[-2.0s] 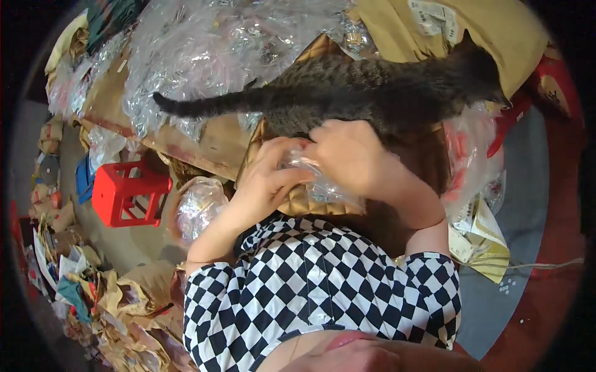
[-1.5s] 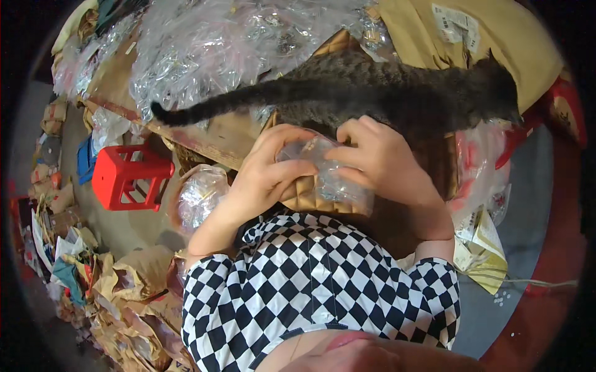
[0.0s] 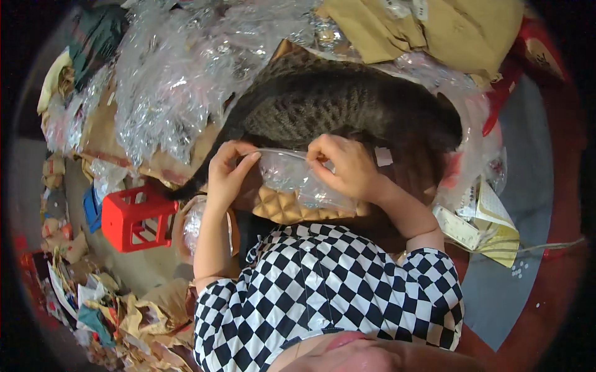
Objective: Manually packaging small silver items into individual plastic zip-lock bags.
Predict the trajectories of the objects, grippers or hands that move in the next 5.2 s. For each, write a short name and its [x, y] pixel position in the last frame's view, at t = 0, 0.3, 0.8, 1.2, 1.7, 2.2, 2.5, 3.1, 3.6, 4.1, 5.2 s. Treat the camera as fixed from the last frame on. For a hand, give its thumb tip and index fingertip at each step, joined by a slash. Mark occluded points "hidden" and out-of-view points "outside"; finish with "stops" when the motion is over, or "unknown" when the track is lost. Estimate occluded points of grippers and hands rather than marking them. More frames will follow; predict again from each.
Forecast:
clear zip-lock bag of silver hardware: [293, 174] [306, 184] [284, 192] [269, 210] [303, 181] stops
small packet of wooden dowels: hidden hidden hidden hidden hidden hidden [303, 77] [312, 69] [311, 70] [349, 178] [361, 171]
small clear parts packet: hidden hidden hidden hidden hidden hidden hidden [484, 109] [349, 187] [360, 196] [377, 165]
left hand: [254, 155]/[251, 153] [277, 152]/[272, 151] [318, 52]/[328, 42] [300, 73]/[302, 64] [289, 64]/[289, 56] [299, 82]/[301, 74] [303, 68]/[302, 65] [309, 67]/[308, 61] [306, 65]/[305, 65] [354, 172]/[357, 169] [264, 105]/[260, 91]
right hand: [315, 164]/[316, 155] [331, 179]/[334, 169] [315, 193]/[310, 181] [303, 210]/[295, 194] [456, 166]/[456, 155] [457, 112]/[458, 103] [460, 106]/[462, 101] [489, 113]/[488, 115] [359, 193]/[362, 163] [373, 203]/[366, 182] [367, 172]/[369, 162]

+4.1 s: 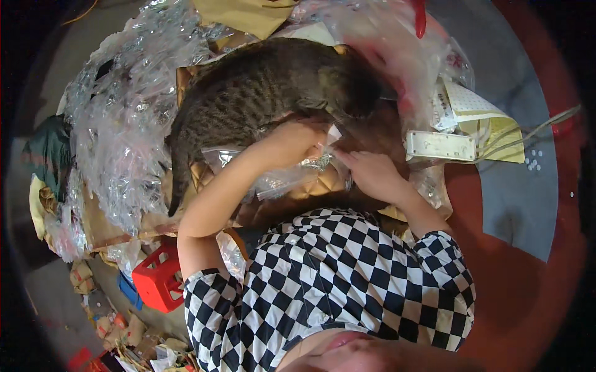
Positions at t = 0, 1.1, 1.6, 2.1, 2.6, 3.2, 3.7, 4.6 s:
clear zip-lock bag of silver hardware: hidden hidden hidden [136, 142] [208, 158] [235, 152] [242, 157] [254, 161]
small packet of wooden dowels: [317, 156] [325, 145] [339, 162] [331, 161] [329, 159] [254, 90] hidden hidden
small clear parts packet: [339, 167] [339, 132] [344, 149] [335, 149] [339, 149] [282, 63] hidden hidden
left hand: [319, 148]/[321, 143] [196, 130]/[186, 119] [127, 131]/[128, 136] [118, 118]/[117, 122] [182, 162]/[179, 141] [220, 157]/[220, 151] [229, 181]/[239, 172] [247, 175]/[242, 150]
right hand: [355, 169]/[340, 150] [331, 144]/[330, 132] [343, 157]/[344, 149] [335, 156]/[335, 147] [335, 154]/[335, 146] [264, 82]/[262, 68] [276, 156]/[229, 135] [287, 147]/[283, 141]

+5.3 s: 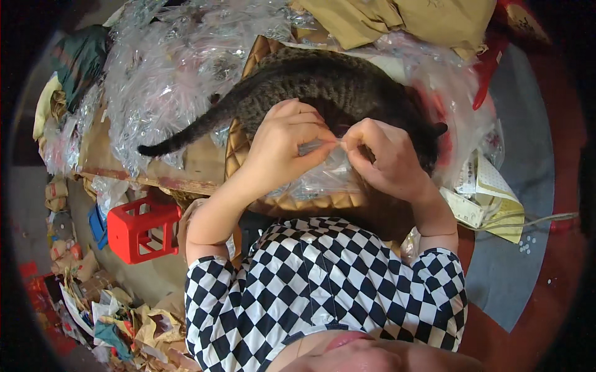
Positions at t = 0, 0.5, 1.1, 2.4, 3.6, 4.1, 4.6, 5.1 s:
clear zip-lock bag of silver hardware: hidden hidden [301, 167] [372, 182] [263, 195] [231, 274] hidden hidden
clear zip-lock bag of silver hardware: [328, 163] [313, 154] [226, 175] [203, 242] hidden hidden hidden hidden
open brown paper sack: hidden hidden hidden [233, 282] [254, 261] [258, 268] [258, 256] hidden
left hand: [326, 152]/[327, 139] [293, 131]/[296, 123] [191, 171]/[196, 173] [189, 243]/[191, 243] [235, 263]/[229, 260] [232, 254]/[231, 254] [236, 247]/[238, 245] [259, 167]/[259, 156]
right hand: [354, 146]/[358, 143] [354, 140]/[363, 135] [330, 199]/[320, 175] [392, 154]/[396, 157] [281, 190]/[282, 188] [240, 267]/[238, 267] [307, 190]/[297, 185] [395, 183]/[399, 167]

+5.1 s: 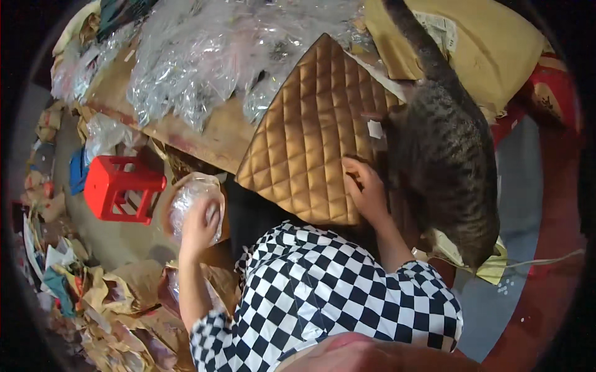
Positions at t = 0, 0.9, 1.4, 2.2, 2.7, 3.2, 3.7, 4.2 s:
small packet with white square piece: [375, 129] [314, 166] [311, 171] [316, 166] [332, 151] [334, 137] [340, 154] [334, 161]
small packet of wooden dowels: hidden hidden [345, 90] [367, 121] [310, 97] [288, 124] [332, 151] [326, 151]
left hand: [220, 211]/[217, 202] [329, 90]/[336, 81] [340, 94]/[341, 88] [368, 115]/[376, 110] [309, 87]/[316, 88] [292, 120]/[288, 117] [330, 146]/[326, 133] [221, 64]/[217, 70]
right hand: [348, 178]/[346, 162] [314, 185]/[313, 168] [314, 191]/[313, 182] [331, 173]/[330, 168] [347, 156]/[340, 149] [342, 144]/[340, 137] [327, 153]/[326, 137] [332, 151]/[332, 141]

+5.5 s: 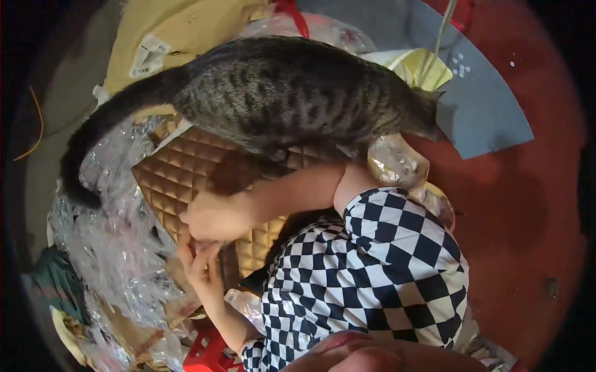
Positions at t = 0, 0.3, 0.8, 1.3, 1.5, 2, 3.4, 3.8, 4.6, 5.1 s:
small packet of wooden dowels: hidden hidden hidden hidden hidden hidden hidden hidden [175, 70] [164, 57]
left hand: [210, 252]/[210, 244] [212, 254]/[214, 245] [208, 263]/[204, 254] [201, 241]/[190, 238] [206, 243]/[198, 239] [184, 242]/[183, 240] [335, 295]/[335, 296] [318, 292]/[316, 292] [216, 232]/[208, 219] [235, 190]/[228, 177]
right hand: [208, 238]/[198, 228] [230, 247]/[228, 238] [221, 240]/[217, 233] [214, 245]/[208, 234] [212, 240]/[204, 231] [205, 226]/[200, 219] [245, 143]/[242, 141] [248, 159]/[244, 158] [181, 73]/[186, 61] [163, 61]/[169, 53]

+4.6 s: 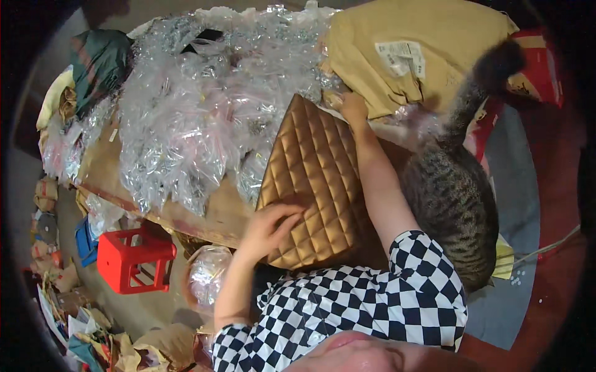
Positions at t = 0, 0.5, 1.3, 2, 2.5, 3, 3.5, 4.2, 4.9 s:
small packet of wooden dowels: [333, 99] [334, 84] [306, 178] [307, 188] [303, 195] [312, 202] [313, 204] [338, 223] [337, 220]
small clear parts packet: hidden hidden hidden hidden hidden [329, 185] [332, 198] [348, 218] [347, 217]
left hand: [296, 222]/[298, 210] [330, 209]/[333, 197] [301, 174]/[307, 170] [303, 180]/[310, 174] [306, 195]/[305, 186] [312, 202]/[316, 195] [316, 202]/[315, 193] [336, 222]/[336, 218] [333, 219]/[337, 214]
right hand: [336, 105]/[344, 100] [333, 86]/[339, 84] [389, 121]/[392, 122] [397, 128]/[396, 126] [357, 168]/[361, 163] [341, 181]/[339, 170] [347, 200]/[350, 185] [419, 156]/[430, 163] [418, 165]/[423, 163]

